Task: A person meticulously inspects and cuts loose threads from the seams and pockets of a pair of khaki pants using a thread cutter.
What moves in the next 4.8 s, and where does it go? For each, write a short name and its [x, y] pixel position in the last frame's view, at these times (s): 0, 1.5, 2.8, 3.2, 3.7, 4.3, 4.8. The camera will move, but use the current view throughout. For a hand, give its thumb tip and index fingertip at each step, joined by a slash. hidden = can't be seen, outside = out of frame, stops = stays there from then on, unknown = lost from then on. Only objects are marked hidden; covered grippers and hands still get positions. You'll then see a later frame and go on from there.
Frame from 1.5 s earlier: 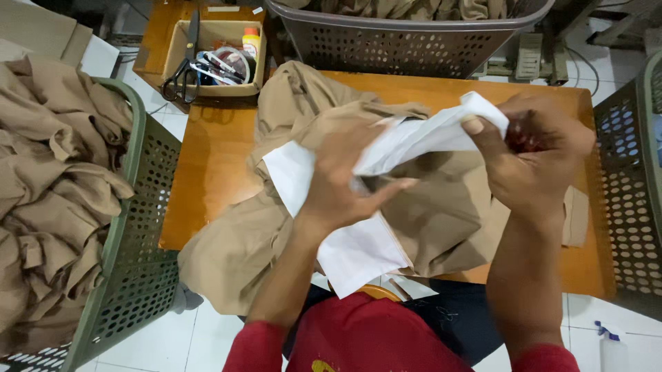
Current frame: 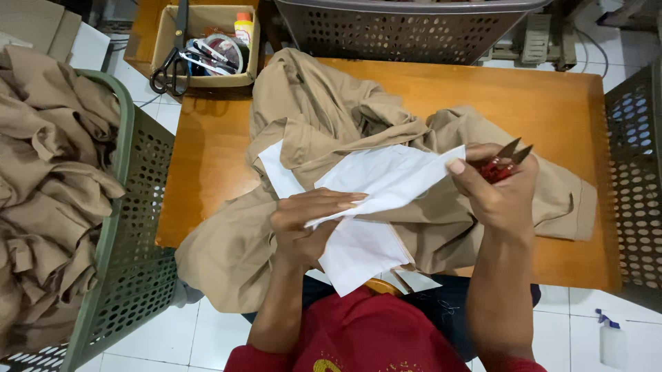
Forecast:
red thread cutter: [503, 165] hidden [455, 221] [455, 218] [451, 217] [448, 215] [461, 221]
left hand: [346, 212]/[351, 208] [413, 203]/[423, 195] [438, 211]/[444, 203] [439, 213]/[447, 206] [435, 215]/[442, 208] [431, 217]/[437, 210] [430, 212]/[433, 209]
right hand: [452, 163]/[458, 155] [430, 196]/[432, 191] [458, 220]/[467, 208] [456, 216]/[458, 211] [456, 212]/[454, 211] [461, 212]/[455, 210] [462, 223]/[465, 208]

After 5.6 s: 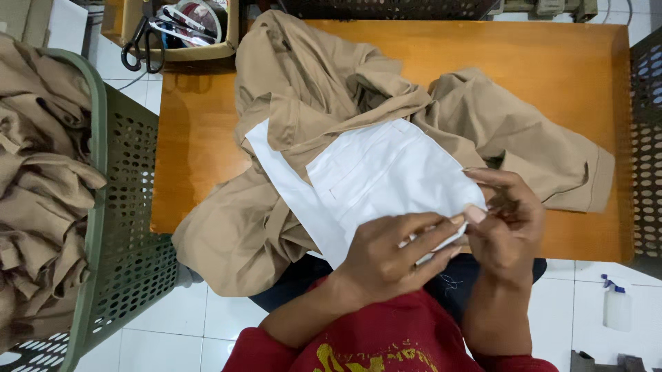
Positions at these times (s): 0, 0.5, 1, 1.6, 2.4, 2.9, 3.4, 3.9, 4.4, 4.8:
khaki pants with white pockets: [352, 145] [354, 142] [354, 145] [351, 147] [354, 148] [353, 149] [354, 150] [352, 153] [358, 156] [362, 156]
red thread cutter: [496, 207] [528, 201] [520, 202] [502, 194] [518, 221] [489, 224] [488, 220] [478, 295] [489, 236] [496, 200]
left hand: [454, 244]/[458, 223] [413, 201]/[419, 181] [403, 157]/[436, 120] [418, 161]/[415, 134] [430, 182]/[425, 172] [431, 200]/[432, 188] [423, 210]/[429, 199] [410, 168]/[409, 161] [402, 148]/[400, 144] [400, 151]/[400, 147]
right hand: [471, 206]/[476, 171] [500, 221]/[494, 180] [502, 226]/[489, 186] [459, 180]/[472, 176] [466, 201]/[482, 193] [440, 201]/[446, 197] [453, 196]/[459, 202] [451, 306]/[454, 298] [460, 201]/[485, 180] [454, 180]/[459, 177]

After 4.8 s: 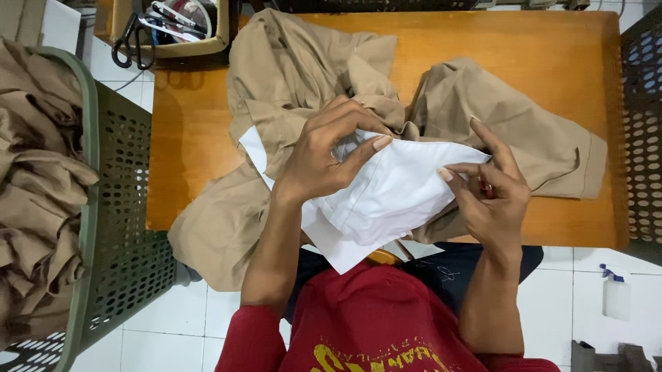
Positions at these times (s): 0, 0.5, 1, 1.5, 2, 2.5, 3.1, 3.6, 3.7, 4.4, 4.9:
khaki pants with white pockets: [352, 147] [347, 147] [346, 148] [344, 145] [352, 142] [356, 145] [356, 148] [370, 121] [370, 123] [360, 141] [356, 144]
red thread cutter: [486, 187] [490, 174] [493, 162] [561, 190] [524, 209] [391, 101] [435, 45] [422, 86] [420, 93] [395, 171] [344, 221]
left hand: [387, 139]/[387, 135] [369, 105]/[368, 102] [389, 88]/[387, 80] [304, 139]/[306, 142] [293, 111]/[291, 130] [292, 138]/[295, 143] [211, 85]/[228, 97] outside outside [310, 28]/[268, 69] [291, 49]/[291, 70]
right hand: [444, 169]/[449, 166] [464, 228]/[467, 229] [460, 147]/[490, 138] [531, 160]/[536, 160] [487, 203]/[512, 212] [380, 110]/[373, 81] [415, 31]/[414, 46] unknown

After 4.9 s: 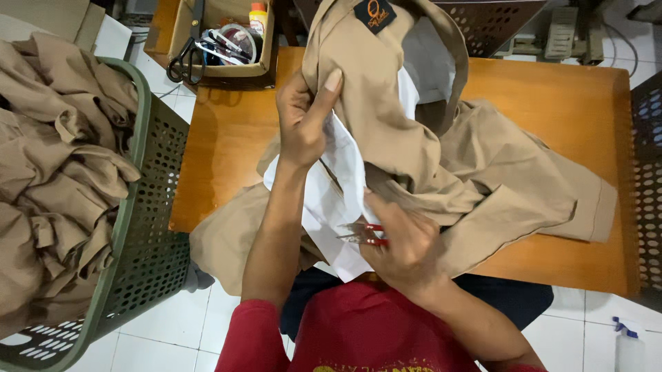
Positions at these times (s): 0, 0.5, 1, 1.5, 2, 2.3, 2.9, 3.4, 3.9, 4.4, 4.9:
khaki pants with white pockets: [383, 165] [381, 164] [382, 166] [393, 162] [394, 165] [391, 164] [395, 165] [398, 167] [399, 167] [394, 162] [400, 162]
red thread cutter: [365, 235] [356, 222] [439, 186] [549, 128] [427, 181] [463, 197] [482, 159] [495, 157] [491, 175] [487, 184] [437, 184]
left hand: [337, 80]/[333, 97] [338, 135]/[352, 95] [338, 112]/[325, 61] [367, 121]/[332, 72] [403, 119]/[405, 112] [412, 128]/[405, 102] [393, 140]/[401, 108] [420, 147]/[405, 84] [417, 153]/[406, 88] [427, 155]/[435, 143] [410, 168]/[419, 156]
right hand: [366, 213]/[368, 188] [364, 193]/[349, 186] [421, 162]/[425, 157] [512, 112]/[521, 100] [383, 145]/[417, 137] [413, 161]/[425, 151] [447, 137]/[445, 130] [453, 140]/[452, 142] [458, 145]/[460, 139] [461, 146]/[475, 142] [424, 159]/[421, 149]

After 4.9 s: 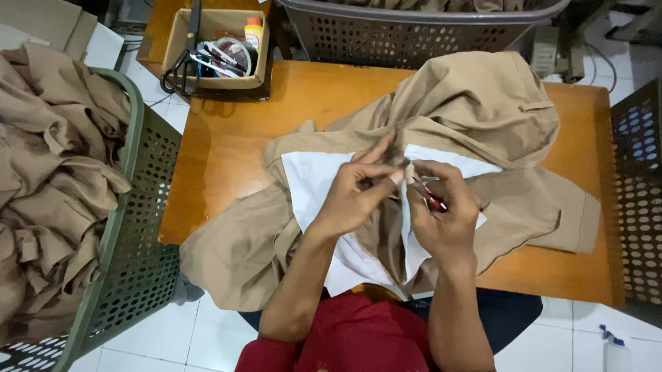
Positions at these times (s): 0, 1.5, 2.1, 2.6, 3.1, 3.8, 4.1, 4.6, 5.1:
red thread cutter: [429, 197] [483, 210] [451, 221] [476, 213] [514, 211] [523, 193] [501, 187] [453, 216] [436, 217]
left hand: [403, 181]/[412, 169] [416, 194]/[391, 197] [415, 200]/[400, 216] [422, 207]/[398, 207] [401, 210]/[386, 178] [353, 180]/[335, 171] [407, 194]/[401, 185] [404, 174]/[420, 168] [401, 175]/[419, 147]
right hand: [416, 173]/[414, 164] [458, 194]/[471, 190] [439, 203]/[449, 185] [452, 200]/[454, 191] [478, 193]/[484, 186] [499, 182]/[503, 172] [479, 169]/[485, 164] [417, 192]/[425, 184] [416, 179]/[418, 181]

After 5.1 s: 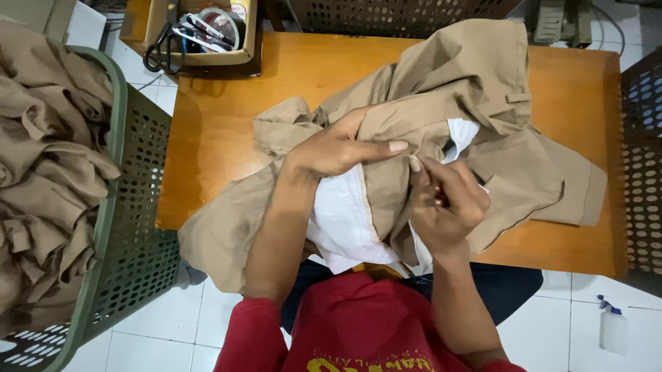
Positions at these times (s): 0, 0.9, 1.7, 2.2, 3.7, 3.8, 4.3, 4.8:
khaki pants with white pockets: [393, 155] [380, 150] [386, 153] [389, 150] [370, 144] [371, 144] [377, 154] [376, 161]
red thread cutter: [440, 196] [544, 236] [525, 235] [520, 273] stops
left hand: [401, 153]/[420, 123] [292, 81]/[298, 70] [339, 77]/[342, 47] [396, 51]/[368, 75] [339, 57]/[314, 62] [340, 48]/[307, 14] [330, 95]/[336, 63] [320, 124]/[332, 86]
right hand: [417, 157]/[419, 159] [541, 238]/[550, 238] [525, 230]/[534, 236] [564, 212]/[564, 211] outside outside [519, 3]/[529, 16] [531, 6]/outside

